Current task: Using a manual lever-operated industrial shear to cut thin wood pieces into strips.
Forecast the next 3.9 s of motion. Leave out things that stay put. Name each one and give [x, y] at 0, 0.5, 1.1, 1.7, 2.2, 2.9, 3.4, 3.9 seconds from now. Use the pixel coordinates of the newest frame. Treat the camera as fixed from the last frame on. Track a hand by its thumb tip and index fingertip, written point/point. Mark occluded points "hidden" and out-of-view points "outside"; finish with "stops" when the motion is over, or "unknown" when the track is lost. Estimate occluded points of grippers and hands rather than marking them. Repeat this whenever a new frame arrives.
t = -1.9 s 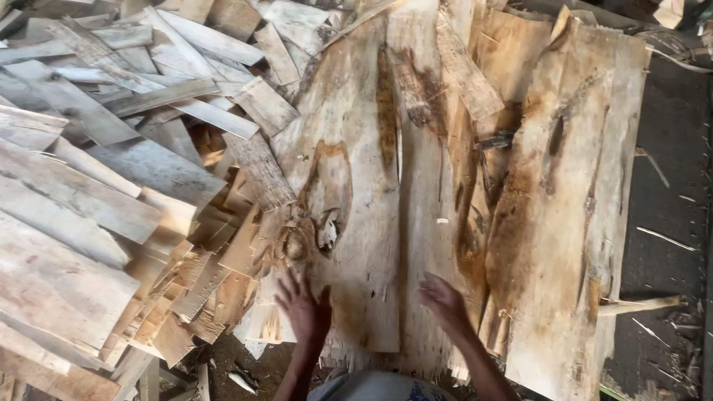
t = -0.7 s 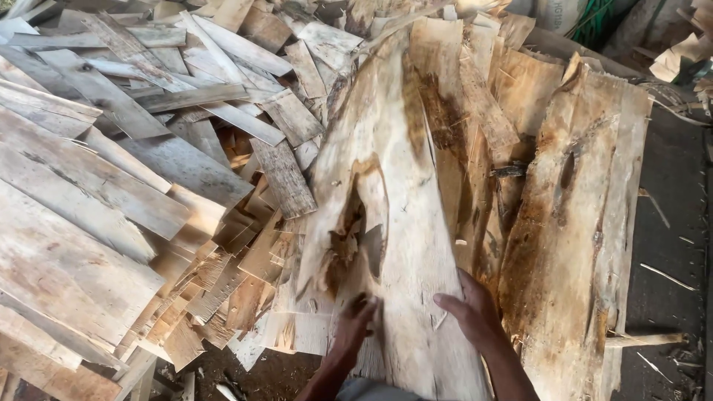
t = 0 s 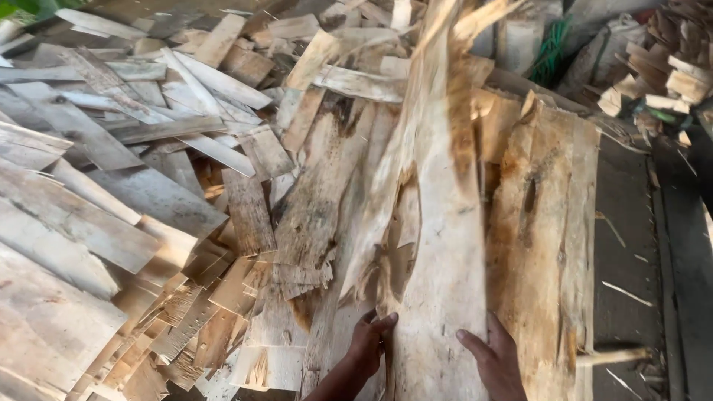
large veneer sheet with oval knot hole: [429, 200] [523, 227] [535, 272] [579, 271] [548, 258] stops
dark brown veneer scrap: [423, 148] [423, 148] [423, 148] [423, 148] [423, 148] [420, 143] [502, 216] [662, 390]
left hand: [395, 318]/[376, 310] [445, 315]/[415, 297] [475, 384]/[465, 361] outside/[501, 400] [405, 287]/[404, 268] [400, 281]/[386, 257] stops
right hand: [460, 332]/[467, 305] [531, 374]/[549, 341] [539, 396]/[569, 386] outside [497, 339]/[507, 328] [428, 197]/[432, 190] [571, 249]/[566, 240] [673, 318]/[671, 309]

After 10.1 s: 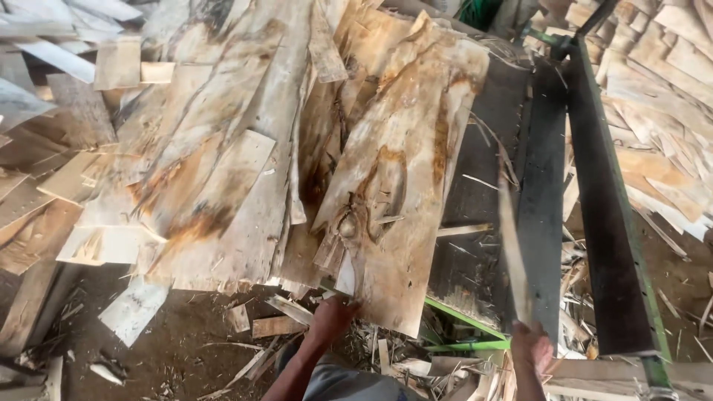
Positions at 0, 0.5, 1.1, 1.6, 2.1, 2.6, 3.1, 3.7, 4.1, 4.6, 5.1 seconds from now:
large veneer sheet with oval knot hole: [403, 162] [390, 164] [406, 162] [404, 197] [400, 190] [421, 159] [412, 153] [406, 184] [416, 187] stops
long thin wood strip: [511, 239] [551, 301] [520, 375] [520, 375] [520, 375] [520, 375] hidden hidden hidden hidden hidden
pointed veneer piece with dark knot: hidden hidden hidden hidden hidden hidden [470, 184] [470, 227] [486, 220] [509, 197] [486, 232]
left hand: [360, 301]/[350, 310] [345, 278]/[343, 284] [375, 272]/[380, 270] [389, 308]/[382, 303] [361, 279]/[369, 265] [331, 265]/[330, 244] [357, 296]/[355, 273] [418, 253]/[410, 230] [434, 239]/[432, 221] [434, 248]/[424, 224] [444, 309]/[435, 296]
right hand: [515, 321]/[526, 328] [526, 381]/[525, 384] [459, 314]/[439, 305] [427, 294]/[418, 289] [410, 277]/[368, 280] [438, 206]/[403, 204] [457, 274]/[450, 273] [469, 287]/[471, 297] [477, 289]/[475, 296] [494, 285]/[505, 304] [480, 306]/[475, 310]

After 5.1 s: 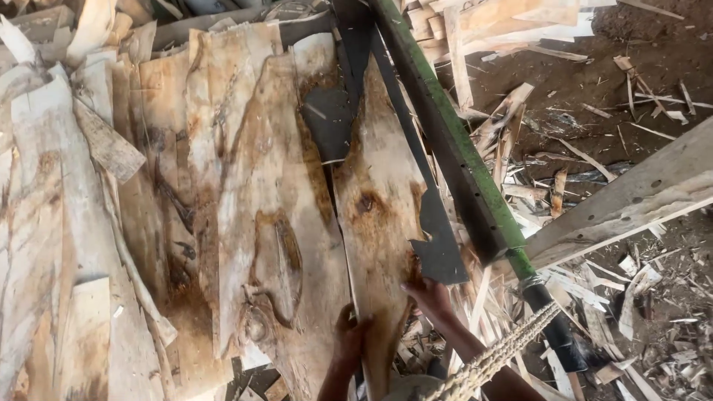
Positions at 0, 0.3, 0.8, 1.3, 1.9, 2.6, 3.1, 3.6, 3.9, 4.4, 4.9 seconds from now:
pointed veneer piece with dark knot: [377, 209] [371, 209] [375, 211] [379, 193] [385, 183] [373, 201] [351, 205] [373, 195] stops
left hand: [370, 315]/[362, 303] [370, 318]/[349, 301] [368, 306]/[355, 294] [367, 283]/[355, 270] [377, 276]/[372, 270] [363, 297]/[349, 288] [363, 291]/[348, 276] [405, 279]/[376, 263] [387, 273]/[351, 261] [390, 267]/[356, 264] [394, 261]/[361, 260]
right hand: [405, 287]/[407, 289] [479, 301]/[467, 290] [525, 338]/[519, 288] [522, 331]/[525, 291] [524, 322]/[517, 282] [514, 327]/[520, 292] [512, 329]/[519, 299] [523, 327]/[525, 295] stops

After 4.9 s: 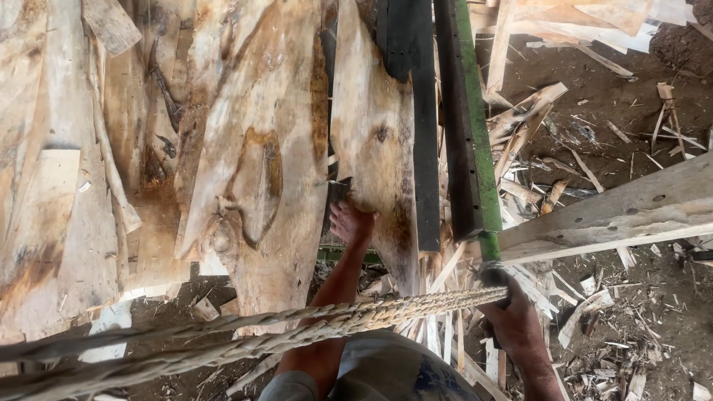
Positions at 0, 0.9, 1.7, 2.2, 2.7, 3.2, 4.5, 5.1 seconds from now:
pointed veneer piece with dark knot: [374, 141] [399, 124] [395, 101] [378, 110] [354, 127] [355, 158] [385, 169] [379, 179]
green shear lever with blade: [466, 117] [464, 119] [443, 119] [454, 125] [469, 135] [472, 125] stops
left hand: [378, 215]/[347, 206] [388, 174]/[386, 169] [386, 161]/[387, 160] [374, 167]/[377, 160] [352, 193]/[346, 179] [357, 227]/[352, 216] [361, 232]/[355, 215] [339, 232]/[330, 215]
right hand: [478, 301]/[494, 276] [484, 306]/[497, 270] [446, 294]/[455, 280] [469, 292]/[474, 274] [481, 300]/[485, 280] [466, 321]/[460, 290] [521, 301]/[492, 276] [491, 309]/[496, 266]

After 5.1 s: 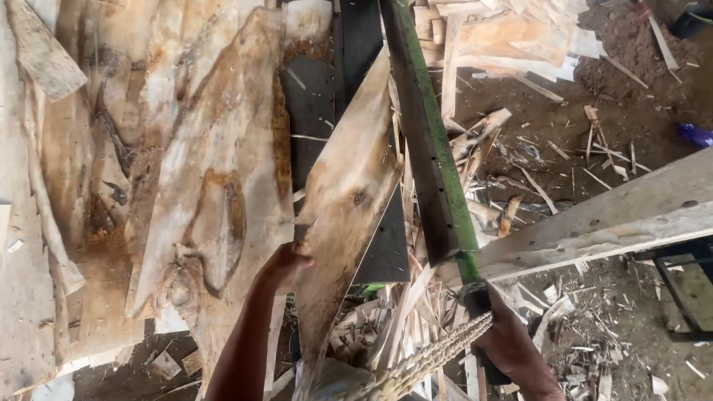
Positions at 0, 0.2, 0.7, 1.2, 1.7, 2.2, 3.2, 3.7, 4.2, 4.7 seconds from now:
pointed veneer piece with dark knot: [351, 204] [355, 202] [355, 194] [351, 191] [315, 187] [323, 182] [317, 183] [319, 183] [323, 182] [342, 164]
green shear lever with blade: [432, 150] [425, 151] [439, 125] [417, 154] [424, 150] [431, 153] [430, 155] [432, 153] [432, 155] [437, 152]
left hand: [315, 260]/[305, 243] [313, 259]/[307, 239] [324, 254]/[314, 237] [317, 249]/[312, 242] [279, 248]/[278, 236] [325, 261]/[308, 233] [302, 268]/[274, 254] [311, 274]/[274, 260] [306, 279]/[280, 269] [321, 272]/[308, 252]
right hand: [469, 328]/[469, 285] [456, 325]/[458, 297] [488, 286]/[486, 262] [447, 310]/[446, 303] [448, 309]/[451, 298] [452, 310]/[457, 295] [453, 301]/[456, 284] [450, 298]/[454, 285] [451, 299]/[457, 285] [465, 314]/[461, 282]

